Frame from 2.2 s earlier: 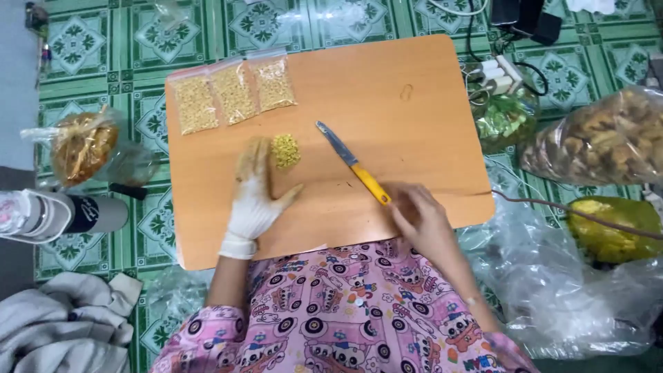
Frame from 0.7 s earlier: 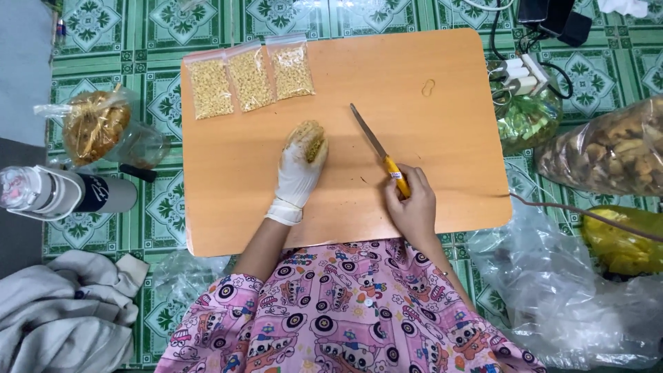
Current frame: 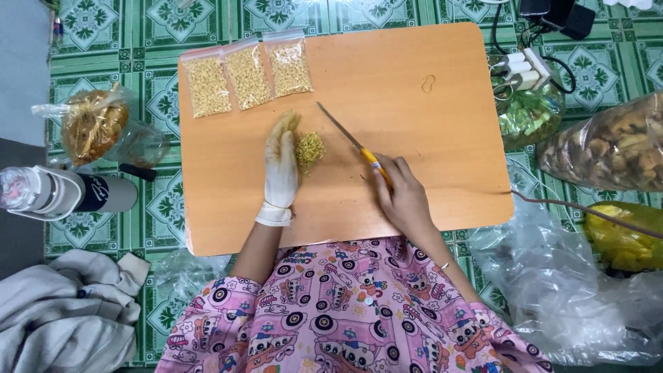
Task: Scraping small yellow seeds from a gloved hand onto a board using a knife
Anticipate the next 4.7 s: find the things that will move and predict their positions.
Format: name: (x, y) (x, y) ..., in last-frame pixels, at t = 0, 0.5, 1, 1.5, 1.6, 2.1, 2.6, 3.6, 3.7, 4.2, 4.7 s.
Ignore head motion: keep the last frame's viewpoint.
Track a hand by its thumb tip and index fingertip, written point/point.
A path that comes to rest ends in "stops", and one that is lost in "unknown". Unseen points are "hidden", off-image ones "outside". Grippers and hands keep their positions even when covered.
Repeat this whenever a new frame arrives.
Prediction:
knife with yellow handle: (362, 148) (343, 138) (351, 127) (346, 131) (349, 133) (351, 138) (350, 148) stops
left hand: (291, 133)/(296, 113) (289, 129)/(287, 109) (289, 138)/(294, 118) (291, 143)/(300, 121) (293, 143)/(301, 121) stops
right hand: (376, 172)/(371, 156) (361, 154)/(358, 141) (380, 137)/(370, 125) (370, 140)/(366, 133) (376, 145)/(367, 136) (376, 143)/(366, 137) (376, 160)/(361, 153) (377, 157)/(362, 147) (377, 166)/(363, 151) (376, 169)/(359, 159) (375, 168)/(357, 151)

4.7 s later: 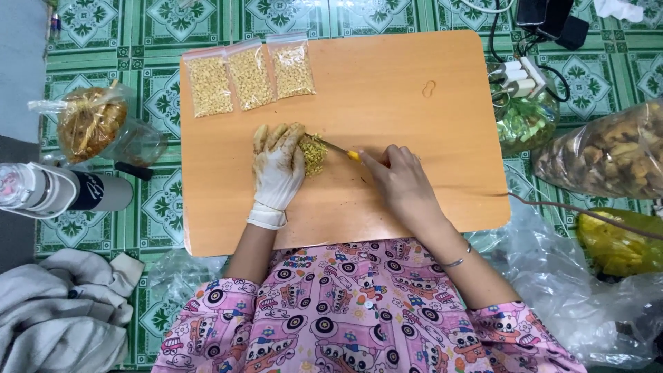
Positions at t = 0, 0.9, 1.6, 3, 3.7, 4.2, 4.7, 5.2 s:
knife with yellow handle: (350, 153) (351, 156) (352, 135) (354, 143) (348, 143) (349, 152) stops
right hand: (377, 173)/(359, 156) (378, 174)/(362, 162) (381, 148)/(367, 139) (379, 153)/(362, 144) (375, 152)/(365, 147) (376, 171)/(365, 159) (371, 173)/(361, 161) (369, 166)/(359, 159)

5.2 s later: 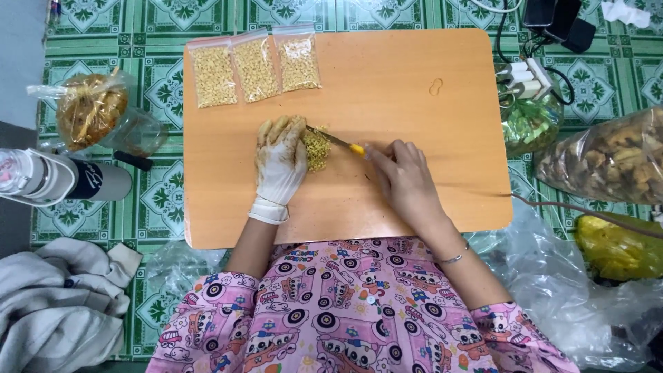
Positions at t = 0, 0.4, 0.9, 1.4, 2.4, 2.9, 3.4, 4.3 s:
knife with yellow handle: (352, 147) (356, 127) (361, 126) (361, 128) (346, 144) (344, 146) (342, 154) (346, 163)
right hand: (374, 163)/(364, 156) (383, 137)/(373, 131) (390, 133)/(378, 126) (389, 138)/(376, 128) (370, 153)/(363, 144) (366, 157)/(362, 148) (363, 168)/(360, 160) (365, 177)/(364, 171)

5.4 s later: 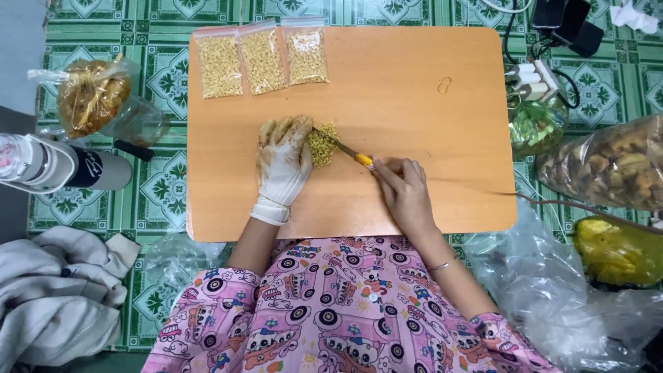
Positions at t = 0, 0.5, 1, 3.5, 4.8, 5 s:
knife with yellow handle: (357, 156) (359, 175) stops
left hand: (307, 143)/(314, 124) (303, 147)/(311, 126) (305, 151)/(313, 129) (293, 151)/(290, 120) (286, 146)/(272, 117) (279, 150)/(268, 118)
right hand: (379, 172)/(370, 162) (604, 348)/(627, 250) outside (414, 201)/(421, 178) (389, 123)/(389, 102) (365, 45)/(354, 35)

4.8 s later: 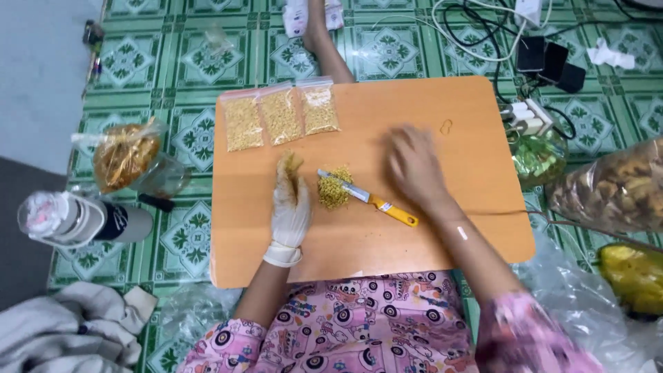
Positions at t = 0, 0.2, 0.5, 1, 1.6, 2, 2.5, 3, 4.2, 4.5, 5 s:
knife with yellow handle: (371, 199) (371, 199) (371, 199) (371, 199) (371, 199) (371, 199) (371, 199) (371, 199) (389, 204) (388, 195) (378, 193)
left hand: (302, 179)/(289, 154) (297, 182)/(287, 155) (298, 182)/(290, 156) (297, 185)/(289, 161) (237, 173)/(231, 154) (178, 186)/(163, 170) (182, 193)/(162, 176) (110, 181)/(81, 165) (330, 187)/(328, 181) (333, 163)/(334, 160) (339, 167)/(341, 160)
right hand: (391, 154)/(390, 136) (364, 90)/(354, 82) (351, 96)/(350, 87) (353, 102)/(353, 90) unknown

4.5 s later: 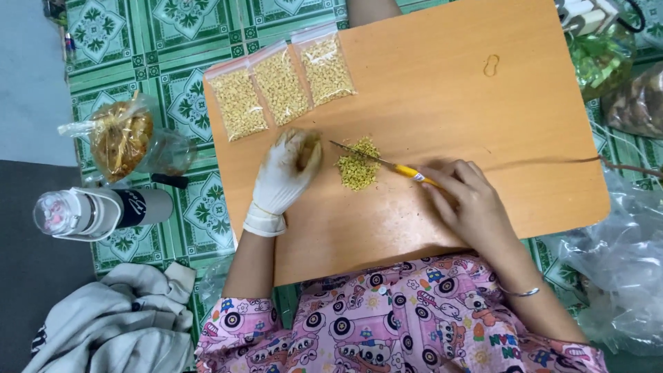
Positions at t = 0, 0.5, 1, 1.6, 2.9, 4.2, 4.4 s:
knife with yellow handle: (398, 168) (382, 171) (383, 166) (384, 166) (385, 168) (394, 156) (395, 156)
left hand: (322, 150)/(321, 148) (329, 153)/(330, 145) (325, 157)/(331, 149) (322, 161)/(331, 152) (326, 158)/(334, 153) stops
right hand: (426, 186)/(420, 171) (416, 185)/(410, 173) (420, 180)/(414, 170) (418, 176)/(414, 166) (415, 180)/(412, 170) (425, 163)/(419, 154) (430, 166)/(420, 154)

